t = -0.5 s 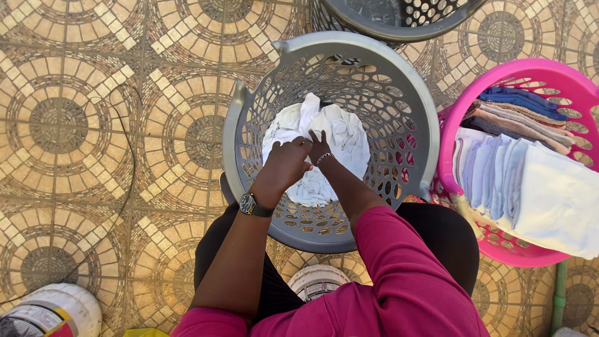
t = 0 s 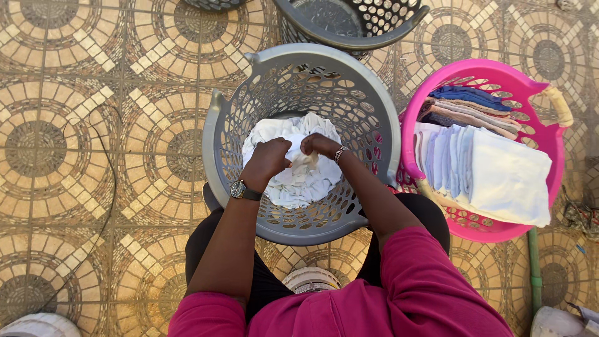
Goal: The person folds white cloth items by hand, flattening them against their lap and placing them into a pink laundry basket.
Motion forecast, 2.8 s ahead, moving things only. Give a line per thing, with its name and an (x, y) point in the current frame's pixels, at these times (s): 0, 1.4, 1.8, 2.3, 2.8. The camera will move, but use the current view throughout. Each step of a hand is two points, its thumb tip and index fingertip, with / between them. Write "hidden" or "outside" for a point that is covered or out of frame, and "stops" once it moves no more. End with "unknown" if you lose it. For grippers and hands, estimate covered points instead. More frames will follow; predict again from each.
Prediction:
white cloth: (298, 157) (356, 129) (399, 137) (330, 136) (329, 115)
left hand: (290, 170)/(290, 154) (344, 153)/(329, 118) (341, 156)/(349, 149) (304, 112)/(301, 108) (327, 130)/(331, 128)
right hand: (307, 159)/(302, 159) (404, 107)/(400, 107) (461, 118)/(458, 112) (325, 129)/(328, 112) (320, 136)/(324, 117)

